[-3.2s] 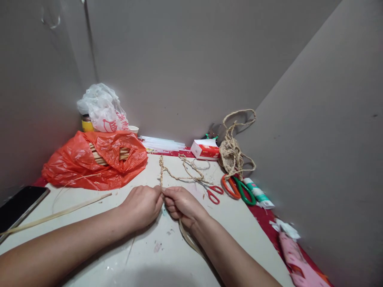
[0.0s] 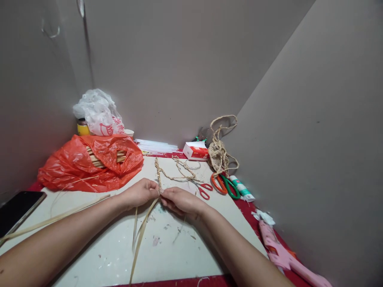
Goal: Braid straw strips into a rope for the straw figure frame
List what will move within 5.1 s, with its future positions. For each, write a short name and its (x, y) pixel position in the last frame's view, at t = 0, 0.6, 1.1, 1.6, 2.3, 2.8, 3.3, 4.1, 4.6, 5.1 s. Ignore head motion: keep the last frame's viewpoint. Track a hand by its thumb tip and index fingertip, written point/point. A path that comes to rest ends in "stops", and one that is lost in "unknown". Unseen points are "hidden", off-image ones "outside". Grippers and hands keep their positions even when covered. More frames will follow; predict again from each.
flat straw strip: (57, 217) (57, 217) (57, 217) (57, 217) (57, 217) (56, 223) (140, 214) (178, 243) (159, 244) (155, 242)
left hand: (165, 193)/(161, 200) (160, 195)/(154, 200) (162, 206)/(160, 211) (163, 192)/(162, 201) (162, 195)/(162, 200) unknown
right hand: (158, 190)/(165, 204) (160, 191)/(165, 201) (160, 191)/(162, 199) (160, 194)/(162, 201) (170, 200)/(174, 209) (101, 202)/(100, 203) (132, 164)/(138, 163) (163, 202)/(168, 200) (164, 206)/(167, 206) (157, 210)/(162, 209)

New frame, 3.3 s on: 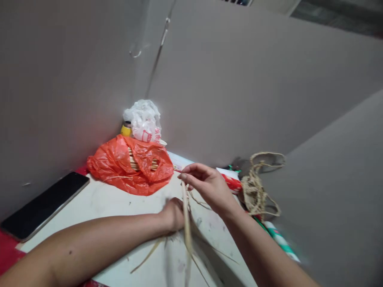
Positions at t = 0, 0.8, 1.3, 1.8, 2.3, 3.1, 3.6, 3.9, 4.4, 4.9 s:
braided straw rope: (189, 203) (192, 200) (192, 199) (191, 198) (189, 198) (189, 194) (187, 192) (187, 191) stops
flat straw strip: (188, 231) (218, 279) (196, 271) (185, 266) (180, 260) (189, 263) (191, 267) (188, 267) (184, 262) (186, 266)
left hand: (196, 213)/(195, 218) (197, 212)/(192, 216) (195, 213)/(191, 216) (187, 213)/(189, 216) (190, 209)/(188, 213) (190, 209)/(188, 213) (189, 205)/(187, 209) (189, 205)/(187, 208) (192, 202)/(188, 206) (192, 200)/(188, 206)
right hand: (180, 176)/(182, 176) (200, 224)/(202, 224) (201, 229)/(201, 230) (188, 230)/(192, 231) (186, 231)/(188, 232) (191, 231)/(193, 230) (190, 226)/(191, 229) (189, 221)/(190, 230) (189, 219)/(188, 229) (192, 222)/(193, 229)

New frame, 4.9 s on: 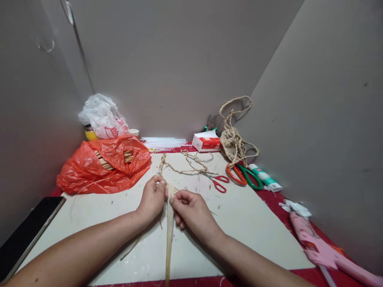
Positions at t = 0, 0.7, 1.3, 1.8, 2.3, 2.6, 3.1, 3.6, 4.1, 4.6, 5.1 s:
braided straw rope: (161, 170) (165, 173) (165, 173) (164, 173) (165, 175) stops
flat straw strip: (169, 241) (161, 241) (216, 173) (212, 175) (207, 172) (204, 208) (196, 178) stops
left hand: (166, 180)/(166, 186) (170, 183)/(168, 189) (170, 183)/(168, 189) (170, 183)/(168, 189) (172, 183)/(168, 190) (172, 184)/(170, 190) (172, 184)/(170, 189) (172, 182)/(171, 190) (174, 183)/(173, 190) stops
right hand: (169, 200)/(173, 205) (166, 206)/(169, 211) (218, 161)/(216, 167) (200, 195)/(197, 189) (202, 179)/(204, 182) (191, 178)/(190, 189) (177, 193)/(182, 200) (177, 193)/(185, 196) (174, 190)/(179, 192) (176, 191)/(181, 194) (176, 192)/(176, 201)

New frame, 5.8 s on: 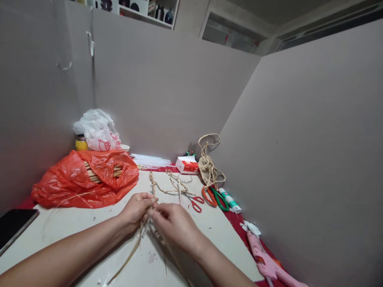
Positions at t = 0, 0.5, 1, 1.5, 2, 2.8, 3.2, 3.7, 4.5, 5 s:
left hand: (160, 200)/(155, 202) (157, 204)/(157, 202) (154, 207)/(155, 213) (159, 210)/(160, 213) (158, 210)/(159, 208) (154, 211)/(155, 217) (154, 212)/(153, 218) (155, 212)/(153, 216) (159, 212)/(158, 217) (155, 213)/(156, 221)
right hand: (156, 206)/(158, 216) (154, 199)/(156, 212) (155, 204)/(157, 212) (153, 205)/(157, 212) (152, 209)/(159, 215) (154, 208)/(160, 216) (156, 214)/(160, 223) (155, 214)/(155, 225) (155, 206)/(159, 220) (156, 211)/(156, 219)

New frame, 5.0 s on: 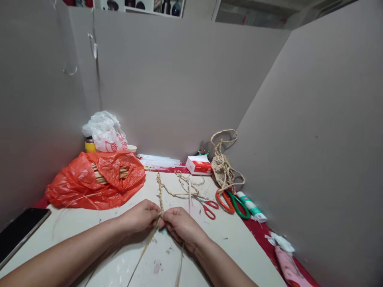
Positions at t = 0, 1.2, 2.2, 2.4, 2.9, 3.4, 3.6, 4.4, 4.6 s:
left hand: (160, 217)/(162, 226) (161, 216)/(162, 224) (164, 219)/(163, 228) (165, 217)/(160, 226) (168, 216)/(162, 222) (168, 219)/(165, 227) (165, 218)/(162, 228) (161, 210)/(161, 212) (166, 215)/(166, 219)
right hand: (162, 215)/(162, 224) (163, 219)/(163, 226) (170, 222)/(170, 232) (165, 229)/(162, 240) (174, 211)/(177, 224) (164, 214)/(171, 229) (164, 216)/(168, 228) (165, 219)/(165, 225) (165, 220)/(165, 227)

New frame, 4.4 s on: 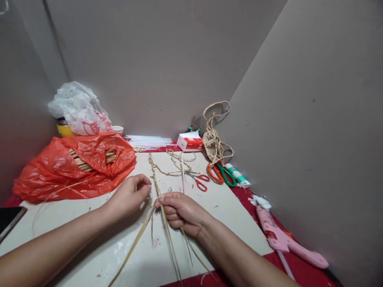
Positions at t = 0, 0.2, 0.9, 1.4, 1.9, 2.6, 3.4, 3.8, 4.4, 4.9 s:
left hand: (153, 193)/(154, 195) (159, 196)/(160, 201) (161, 202)/(156, 209) (159, 203)/(156, 211) (162, 199)/(160, 206) (163, 199)/(160, 209) (157, 208)/(155, 216) (160, 214)/(156, 223) (164, 201)/(161, 213) (162, 198)/(160, 205)
right hand: (159, 201)/(159, 206) (158, 202)/(159, 208) (162, 205)/(163, 215) (158, 209)/(158, 222) (150, 240)/(155, 249) (158, 197)/(162, 212) (158, 203)/(166, 212) (158, 205)/(158, 210) (157, 204)/(157, 215) (187, 162)/(191, 170)

